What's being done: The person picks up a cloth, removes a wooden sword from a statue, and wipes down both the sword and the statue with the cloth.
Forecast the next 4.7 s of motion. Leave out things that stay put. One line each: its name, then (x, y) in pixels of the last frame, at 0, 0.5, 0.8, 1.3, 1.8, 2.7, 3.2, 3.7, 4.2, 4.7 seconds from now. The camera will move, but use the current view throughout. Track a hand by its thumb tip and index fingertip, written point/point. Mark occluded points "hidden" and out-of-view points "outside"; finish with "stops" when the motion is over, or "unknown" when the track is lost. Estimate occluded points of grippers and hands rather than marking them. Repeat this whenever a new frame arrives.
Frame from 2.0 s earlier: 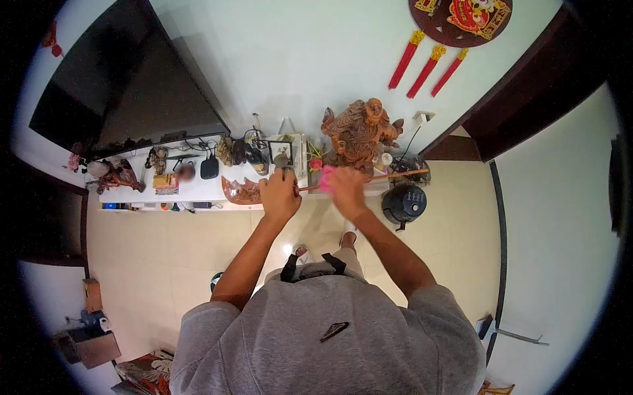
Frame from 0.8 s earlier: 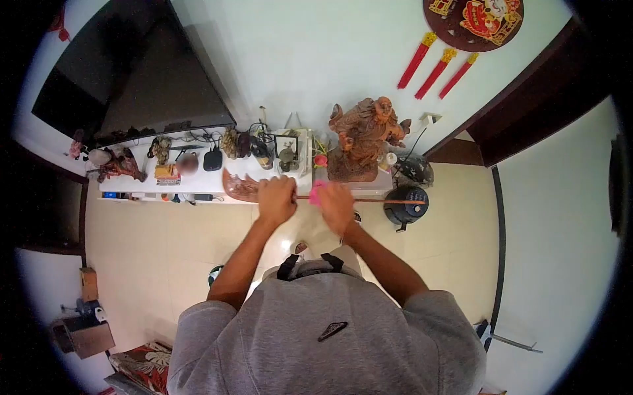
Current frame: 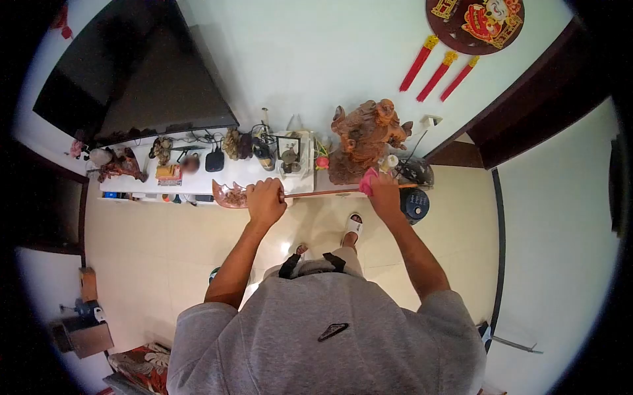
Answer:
pink cloth: (368, 182) (335, 191) (329, 191) (332, 194) (326, 181) (339, 180) (357, 165) (399, 114) (383, 122) (381, 113)
long-handled wooden sword: (296, 196) (321, 184) (319, 172) (318, 174) (312, 171) (322, 174) (349, 153) (384, 105) (369, 87) (381, 78)
left hand: (281, 199)/(280, 193) (307, 193)/(303, 179) (319, 180)/(318, 171) (320, 180)/(323, 170) (314, 178)/(318, 169) (321, 182)/(321, 171) (339, 167)/(341, 149) (370, 148)/(372, 134) (366, 132)/(370, 121) (362, 118)/(368, 107)
right hand: (368, 187)/(371, 183) (330, 199)/(337, 183) (323, 195)/(331, 180) (327, 191)/(330, 177) (329, 183)/(332, 169) (338, 177)/(344, 165) (343, 168)/(357, 147) (387, 117)/(399, 101) (378, 121)/(379, 110) (376, 106)/(375, 95)

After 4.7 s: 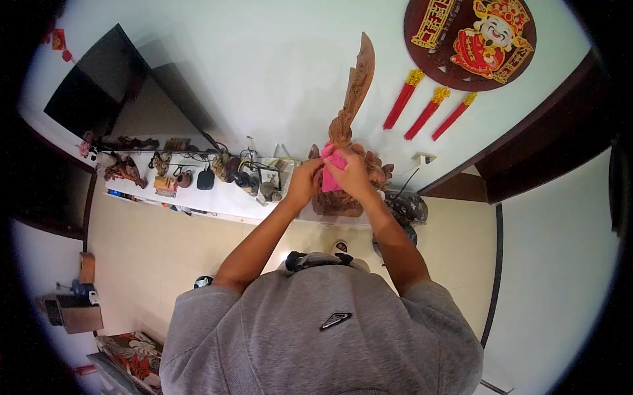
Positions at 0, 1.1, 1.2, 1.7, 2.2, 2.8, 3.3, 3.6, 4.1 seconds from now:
pink cloth: (332, 170) (332, 164) (332, 169) (333, 179) (344, 182) (343, 186) (336, 195) stops
long-handled wooden sword: (341, 126) (339, 128) (334, 136) (333, 150) (330, 152) (328, 157) (321, 165) (326, 166) (321, 168)
left hand: (319, 170)/(325, 159) (322, 166)/(328, 156) (321, 170)/(327, 160) (324, 174)/(328, 165) (324, 175)/(328, 168) (323, 178)/(326, 164) (316, 182)/(320, 162) stops
right hand: (327, 161)/(328, 149) (328, 156)/(330, 143) (327, 162)/(329, 149) (328, 166)/(331, 155) (329, 171)/(333, 148) (327, 174)/(330, 152) (320, 186)/(324, 165) stops

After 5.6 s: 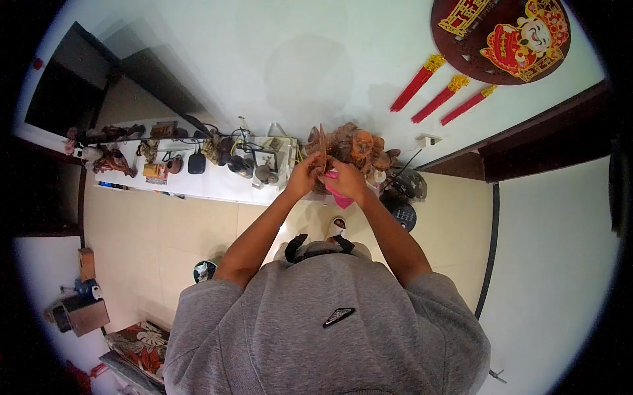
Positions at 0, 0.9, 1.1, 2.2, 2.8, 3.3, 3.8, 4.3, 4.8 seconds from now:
pink cloth: (338, 191) (339, 189) (343, 182) (372, 134) (367, 140) (364, 143) (374, 142) (362, 129) (364, 132)
left hand: (317, 169)/(320, 153) (316, 170)/(317, 154) (312, 169)/(308, 156) (356, 177)/(351, 167) (361, 157)/(360, 134) (363, 158)/(358, 133) (367, 158)/(358, 128) (365, 157)/(355, 129) (366, 158)/(353, 127)
right hand: (321, 178)/(326, 159) (325, 178)/(334, 152) (336, 172)/(348, 158) (366, 140)/(370, 128) (366, 153)/(366, 138) (367, 147)/(362, 135) (374, 140)/(371, 127) (364, 129)/(363, 118) (365, 125)/(362, 120)

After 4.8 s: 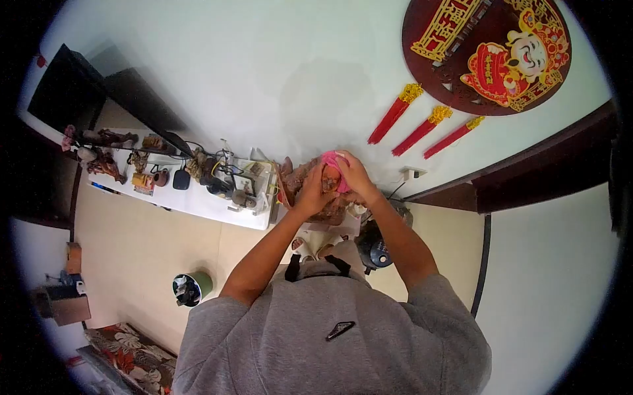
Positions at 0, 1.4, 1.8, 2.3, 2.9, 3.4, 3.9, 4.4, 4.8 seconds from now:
pink cloth: (334, 166) (328, 168) (337, 172) (364, 186) (360, 178) (354, 182) (353, 184) (355, 185) (347, 197)
left hand: (335, 193)/(323, 160) (334, 193)/(323, 164) (335, 194)/(323, 161) (334, 192)/(335, 162) stops
right hand: (336, 159)/(334, 153) (330, 166)/(330, 157) (337, 162)/(334, 156) (367, 182)/(368, 168) (361, 182)/(362, 167) (352, 193)/(353, 181) (359, 191)/(363, 176) (353, 183)/(361, 171) (349, 191)/(353, 177)

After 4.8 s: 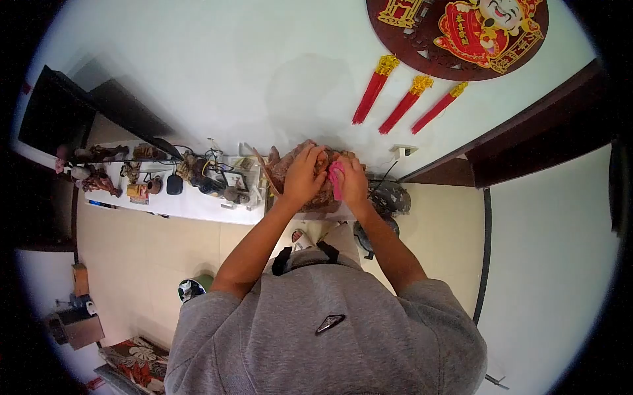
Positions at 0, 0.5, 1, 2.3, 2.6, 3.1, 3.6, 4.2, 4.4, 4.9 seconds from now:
pink cloth: (336, 179) (335, 179) (337, 182) (341, 182) (335, 178) (342, 164) (332, 146) (320, 160) stops
right hand: (338, 172)/(340, 158) (332, 190)/(335, 168) (335, 187)/(336, 169) (344, 184)/(349, 174) (335, 182)/(338, 169) (344, 169)/(344, 149) (337, 154)/(329, 140) (325, 162)/(317, 155) (326, 155)/(320, 148) (322, 166)/(321, 148)

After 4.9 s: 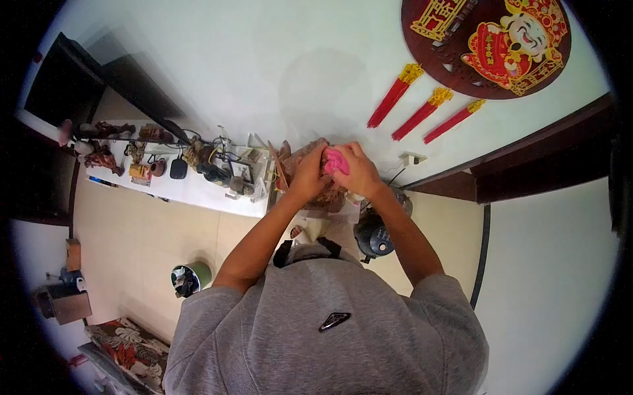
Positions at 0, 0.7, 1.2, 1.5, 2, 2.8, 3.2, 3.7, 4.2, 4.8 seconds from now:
pink cloth: (335, 162) (339, 145) (334, 153) (333, 158) (321, 156) (345, 143) (333, 146) (326, 145) (340, 149) (348, 156)
right hand: (336, 166)/(336, 147) (335, 146)/(336, 131) (328, 157)/(327, 144) (328, 165)/(327, 152) (330, 162)/(322, 148) (335, 146)/(338, 136) (331, 143)/(330, 133) (324, 142)/(324, 133) (341, 145)/(342, 141) (345, 163)/(346, 153)

